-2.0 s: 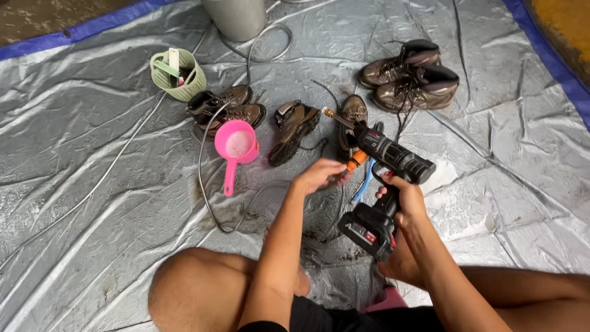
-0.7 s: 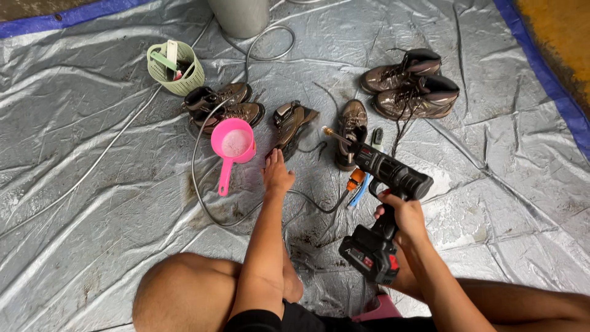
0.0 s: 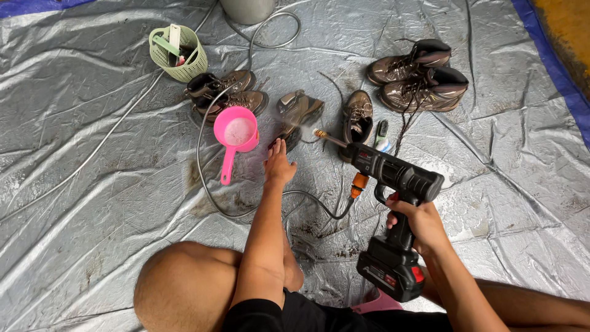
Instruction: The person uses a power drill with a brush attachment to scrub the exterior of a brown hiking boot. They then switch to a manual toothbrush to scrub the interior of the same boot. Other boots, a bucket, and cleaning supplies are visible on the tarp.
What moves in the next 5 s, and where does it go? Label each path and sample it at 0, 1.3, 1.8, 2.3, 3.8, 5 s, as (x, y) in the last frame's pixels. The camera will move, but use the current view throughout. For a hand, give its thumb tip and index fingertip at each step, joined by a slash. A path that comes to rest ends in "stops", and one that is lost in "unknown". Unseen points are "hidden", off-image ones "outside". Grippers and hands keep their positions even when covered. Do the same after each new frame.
black cordless pressure washer gun: (396, 186) (393, 199) (394, 192) (401, 124) (391, 134) (380, 143)
long gray hose: (226, 214) (229, 213) (232, 212) (236, 203) (240, 196) (239, 195)
left hand: (295, 164)/(283, 142) (270, 151)/(265, 146) (270, 148)/(269, 148) (286, 143)/(271, 139) (288, 155)/(271, 138) (305, 150)/(298, 126)
right hand: (387, 203)/(388, 204) (383, 218)/(385, 220) (383, 214)/(386, 215) (392, 142)/(394, 143) (392, 156)/(394, 155) (380, 169)/(385, 174)

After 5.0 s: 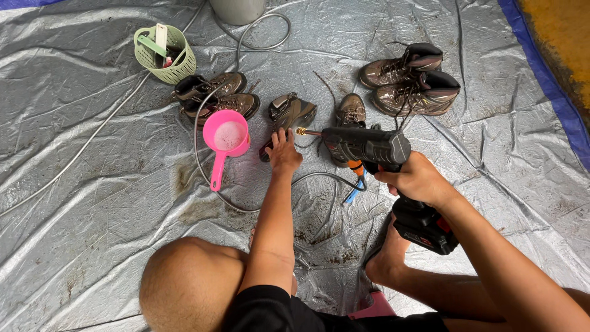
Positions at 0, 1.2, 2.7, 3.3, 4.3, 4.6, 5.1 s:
black cordless pressure washer gun: (376, 152) (367, 163) (420, 181) (416, 175) stops
brown hiking boot: (290, 122) (289, 123) (294, 123) (294, 127) (298, 147) (307, 145) (313, 126)
long gray hose: (230, 205) (233, 212) (246, 190) (239, 191) stops
left hand: (298, 155)/(290, 131) (273, 154)/(259, 152) (288, 162)/(267, 144) (291, 161)/(277, 155) (287, 114)/(286, 121) (299, 97)/(301, 105) (335, 121)/(281, 92)
right hand: (376, 179)/(381, 184) (373, 188)/(383, 196) (417, 181)/(409, 192) (348, 206)/(352, 199) (308, 177)/(320, 132) (315, 158)/(322, 129) (321, 138)/(336, 121)

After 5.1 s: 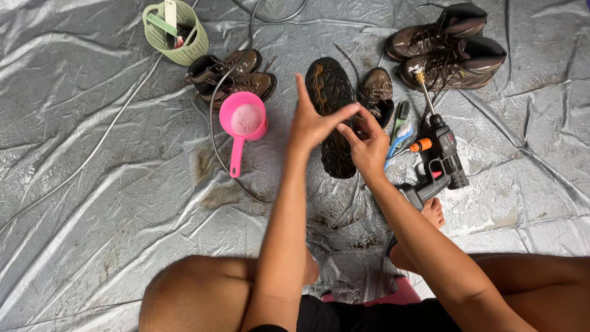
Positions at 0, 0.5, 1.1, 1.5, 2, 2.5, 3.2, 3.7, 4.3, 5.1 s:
brown hiking boot: (332, 111) (326, 130) (338, 103) (333, 132) (332, 131) (333, 133) (332, 131) (298, 135) (317, 160) (305, 142)
blue long-handled scrub brush: (395, 148) (395, 148) (395, 148) (395, 148) (403, 151) (408, 140) (356, 127) (291, 120) (258, 120) (333, 136)
left hand: (357, 107)/(296, 74) (304, 104)/(306, 102) (320, 172)/(323, 170) (330, 167)/(318, 173) (334, 156)/(328, 149) (328, 161)/(323, 167) (330, 144)/(330, 133) (297, 137)/(295, 132) (306, 149)/(308, 147) (310, 133)/(308, 134)
right hand: (340, 124)/(357, 103) (371, 126)/(366, 117) (346, 122)/(350, 102) (353, 136)/(359, 132) (386, 167)/(387, 160) (392, 155)/(395, 145) (358, 143)/(355, 127) (313, 128)/(305, 116) (272, 119)/(275, 121) (365, 142)/(361, 133)

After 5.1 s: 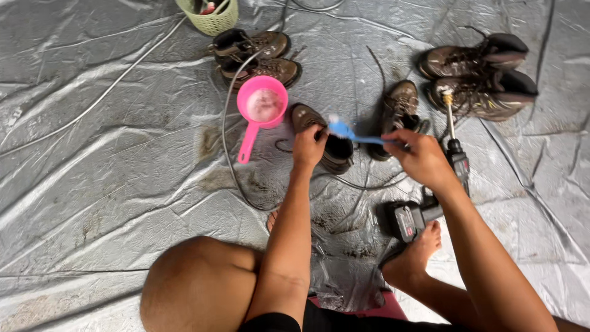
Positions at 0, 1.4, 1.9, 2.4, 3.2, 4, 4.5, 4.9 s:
brown hiking boot: (321, 138) (345, 148) (344, 150) (344, 146) (344, 143) (340, 114) (331, 128) (348, 122)
blue long-handled scrub brush: (361, 138) (366, 159) (360, 159) (353, 159) (357, 155) (361, 152) (347, 159) (357, 163)
left hand: (328, 130)/(325, 131) (344, 145)/(349, 142) (346, 148)/(353, 138) (346, 163)/(345, 145) (353, 174)/(348, 143) (334, 162)/(349, 129) (340, 166)/(341, 130) (354, 171)/(361, 136)
right hand: (388, 151)/(385, 141) (368, 168)/(371, 166) (355, 160)/(358, 156) (353, 165)/(357, 161) (359, 162)/(361, 160) (357, 163)/(359, 159) (351, 160)/(353, 158) (360, 166)/(369, 165)

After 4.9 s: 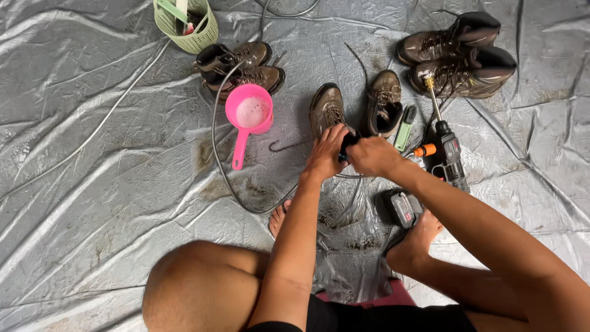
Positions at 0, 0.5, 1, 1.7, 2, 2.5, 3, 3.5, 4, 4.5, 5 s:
brown hiking boot: (332, 120) (332, 121) (330, 125) (323, 126) (324, 128) (315, 136) (317, 138) (315, 138) (316, 139) (314, 162) (296, 145)
blue long-handled scrub brush: (344, 158) (352, 144) (351, 146) (341, 142) (337, 146) (329, 153) (338, 158) (346, 147) (291, 110) (265, 119) (276, 111)
left hand: (345, 166)/(347, 131) (345, 165)/(347, 132) (341, 163)/(340, 132) (334, 164)/(335, 133) (332, 164)/(332, 132) (312, 142)/(316, 136) (314, 137)/(311, 133) (309, 136)/(308, 128) (321, 147)/(321, 144) (300, 152)/(303, 147) (293, 149)/(301, 142)
right hand: (349, 160)/(358, 158) (355, 158)/(363, 164) (357, 143)/(357, 142) (340, 135)/(344, 140) (338, 150)/(340, 158) (337, 162)/(336, 155) (352, 164)/(355, 165) (366, 155)/(371, 156) (302, 110)/(305, 108) (271, 126)/(273, 127) (287, 111)/(283, 107)

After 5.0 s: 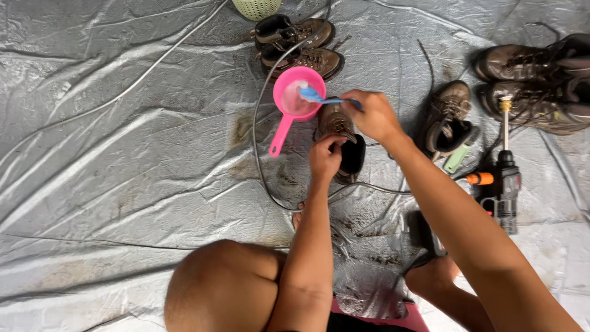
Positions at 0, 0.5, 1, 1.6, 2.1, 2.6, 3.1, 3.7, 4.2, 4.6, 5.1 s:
brown hiking boot: (341, 140) (379, 153) (380, 152) (381, 152) (378, 152) (380, 152) (383, 154) (383, 151) (386, 147) stops
blue long-handled scrub brush: (332, 101) (387, 175) (386, 173) (387, 178) (393, 190) (397, 180) (397, 169) (397, 176) (399, 172) (390, 176) (395, 171)
left hand: (336, 143)/(347, 138) (375, 155)/(388, 153) (377, 154)/(389, 151) (378, 154)/(382, 150) (382, 151)/(384, 146) (384, 155)/(385, 151) (383, 149)/(390, 150) (381, 146)/(387, 145) (386, 157)/(388, 152) (385, 148)/(384, 146) (387, 146)/(386, 146)
right hand: (345, 103)/(341, 98) (388, 175)/(389, 176) (394, 179)/(393, 183) (388, 193)/(381, 199) (405, 210)/(407, 211) (410, 190)/(411, 193) (407, 173)/(407, 177) (403, 186)/(403, 186) (400, 175)/(402, 172) (387, 185)/(389, 184) (394, 183)/(396, 182)

